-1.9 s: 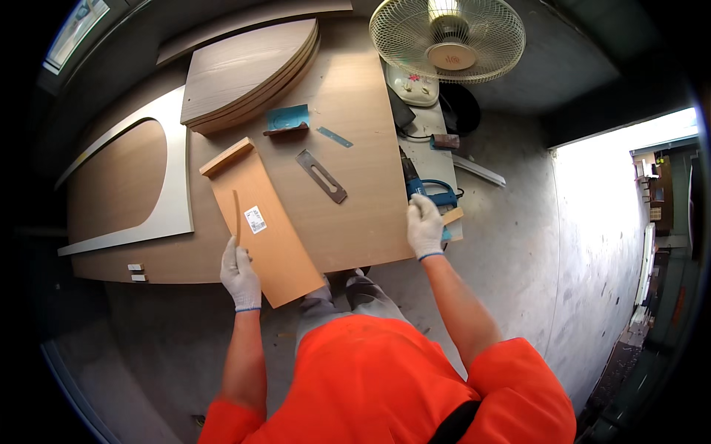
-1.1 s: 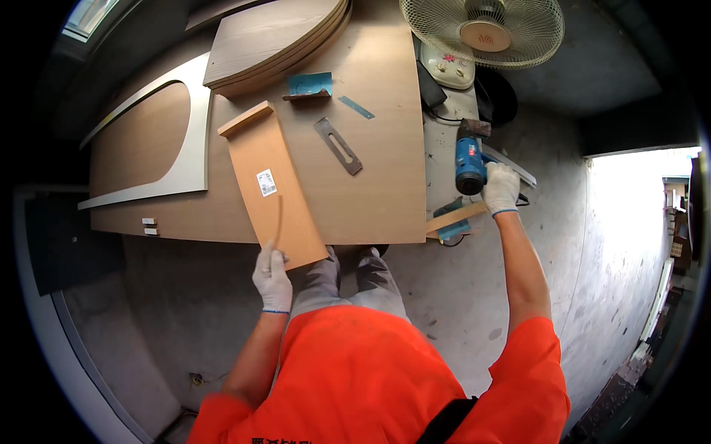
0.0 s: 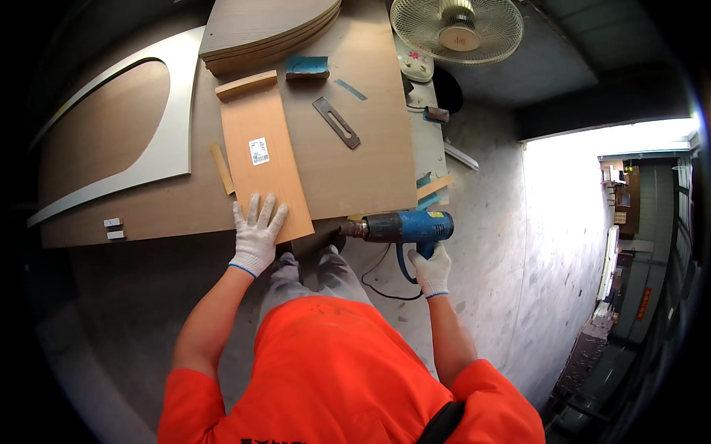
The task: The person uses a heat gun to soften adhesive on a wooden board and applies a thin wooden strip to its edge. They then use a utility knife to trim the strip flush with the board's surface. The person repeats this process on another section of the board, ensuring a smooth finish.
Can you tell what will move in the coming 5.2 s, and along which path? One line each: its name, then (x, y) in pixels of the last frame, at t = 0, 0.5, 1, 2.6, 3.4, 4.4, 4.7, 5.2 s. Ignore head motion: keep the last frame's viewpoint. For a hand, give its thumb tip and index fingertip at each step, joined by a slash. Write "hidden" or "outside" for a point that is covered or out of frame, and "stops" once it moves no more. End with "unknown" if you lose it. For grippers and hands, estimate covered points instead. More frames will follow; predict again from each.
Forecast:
blue heat gun: (407, 228) (415, 217) (359, 183) (353, 180) (352, 178) (353, 178) stops
left hand: (270, 236)/(284, 207) (288, 241)/(278, 200) (284, 227)/(274, 197) unknown
right hand: (413, 251)/(424, 242) (421, 242)/(429, 231) (373, 208)/(379, 196) stops

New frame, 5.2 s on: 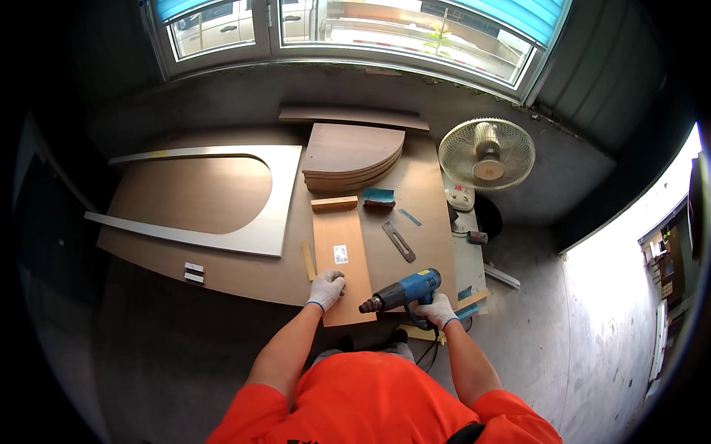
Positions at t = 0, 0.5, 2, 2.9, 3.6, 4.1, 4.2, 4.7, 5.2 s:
blue heat gun: (408, 290) (405, 291) (425, 312) stops
right hand: (416, 309)/(421, 303) (417, 310)/(423, 304) (435, 327)/(442, 319) (432, 326)/(441, 318) (436, 326)/(442, 319) (432, 327)/(441, 319) (432, 328)/(441, 319) (432, 328)/(442, 320) (439, 326)/(446, 318)

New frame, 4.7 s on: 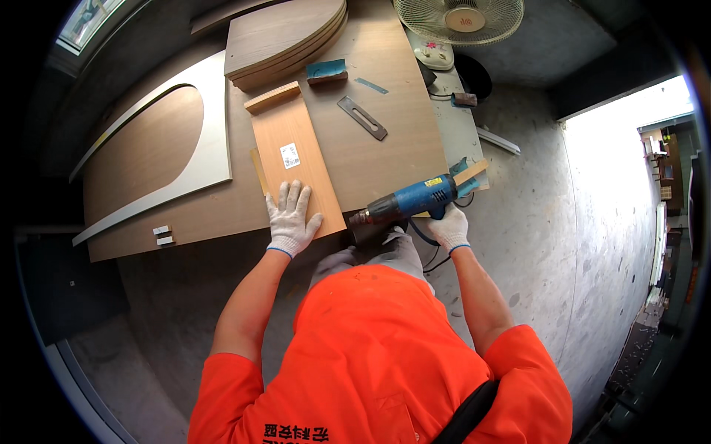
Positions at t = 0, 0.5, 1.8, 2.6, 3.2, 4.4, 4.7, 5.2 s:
blue heat gun: (414, 199) (419, 197) (419, 172) (421, 168) (421, 164) (403, 147) (415, 143) (411, 148)
left hand: (318, 217)/(305, 188) (345, 237)/(309, 205) (345, 223)/(295, 213) (343, 243)/(296, 214) (341, 233)/(293, 212) (334, 232)/(290, 206) (334, 236)/(293, 208) (290, 237)/(277, 211)
right hand: (427, 217)/(437, 205) (435, 215)/(442, 203) (432, 192)/(439, 185) (435, 191)/(441, 186) (434, 192)/(440, 187) (411, 177)/(415, 176) stops

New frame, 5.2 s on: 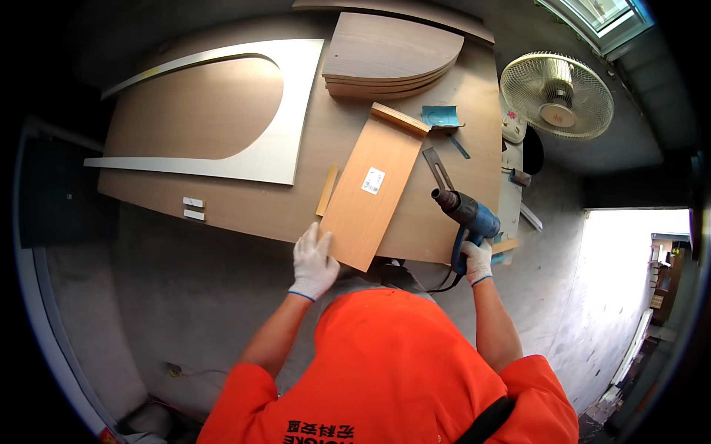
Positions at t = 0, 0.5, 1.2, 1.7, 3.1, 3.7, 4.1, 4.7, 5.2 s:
blue heat gun: (470, 214) (468, 212) (484, 228) (477, 237) (444, 230) stops
wooden board with white label and raised end: (371, 188) (371, 188) (371, 188) (369, 187) (347, 177) stops
thin wooden edge strip: (327, 191) (331, 180) (324, 173) (402, 227) (378, 220) stops
left hand: (330, 258)/(325, 229) (318, 209)/(324, 198) (319, 195)/(311, 190) (389, 235)/(390, 240) (365, 231)/(367, 239) stops
right hand: (463, 240)/(467, 240) (463, 240)/(465, 240) (474, 258)/(479, 256) (486, 271)/(491, 261) (463, 261)/(466, 248) stops

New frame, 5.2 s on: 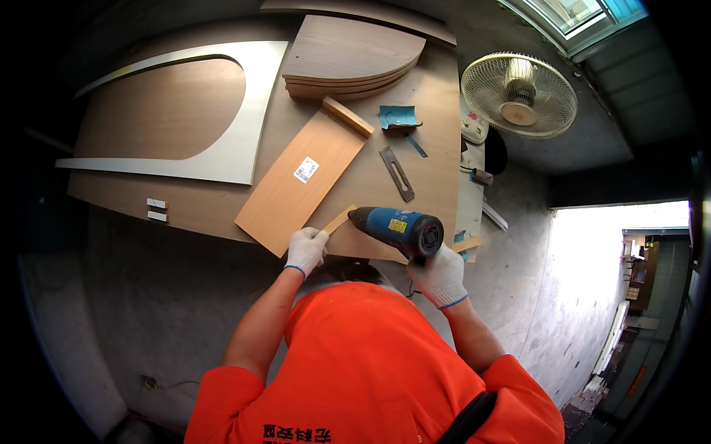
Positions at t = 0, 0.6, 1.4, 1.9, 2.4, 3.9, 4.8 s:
blue heat gun: (400, 229) (400, 231) (403, 230) (403, 228) (409, 226) (452, 213) (452, 213)
thin wooden edge strip: (337, 221) (337, 221) (336, 220) (337, 219) (333, 217) (369, 230) (384, 371)
left hand: (326, 232)/(326, 241) (326, 232)/(325, 241) (325, 232)/(324, 242) (325, 231)/(324, 243) (323, 230)/(324, 243) (350, 253)/(365, 240) (341, 368)/(346, 374)
right hand: (419, 257)/(422, 244) (420, 257)/(424, 245) (418, 258)/(423, 246) (418, 257)/(422, 245) (421, 258)/(427, 247) (411, 256)/(410, 254) (372, 380)/(375, 367)

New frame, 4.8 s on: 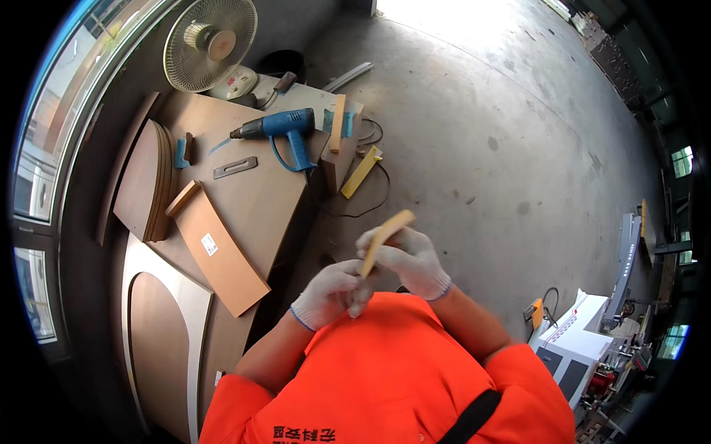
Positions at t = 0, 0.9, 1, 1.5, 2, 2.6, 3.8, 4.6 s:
wooden board with white label and raised end: (216, 248) (204, 235) (207, 226) (510, 281) (553, 369) (569, 389) (568, 395) (566, 396)
left hand: (357, 279)/(373, 277) (222, 266)/(228, 261) (229, 273)/(234, 268) (460, 336)/(457, 332) (561, 342)/(557, 341) (595, 362)/(591, 359) (590, 365)/(585, 367) (577, 380)/(583, 379)
right hand: (382, 253)/(372, 244) (434, 325)/(439, 317) (434, 329)/(439, 321) (546, 344)/(540, 332) (547, 399)/(538, 395) (539, 419)/(536, 417) (547, 423)/(545, 420) (548, 421)/(544, 420)

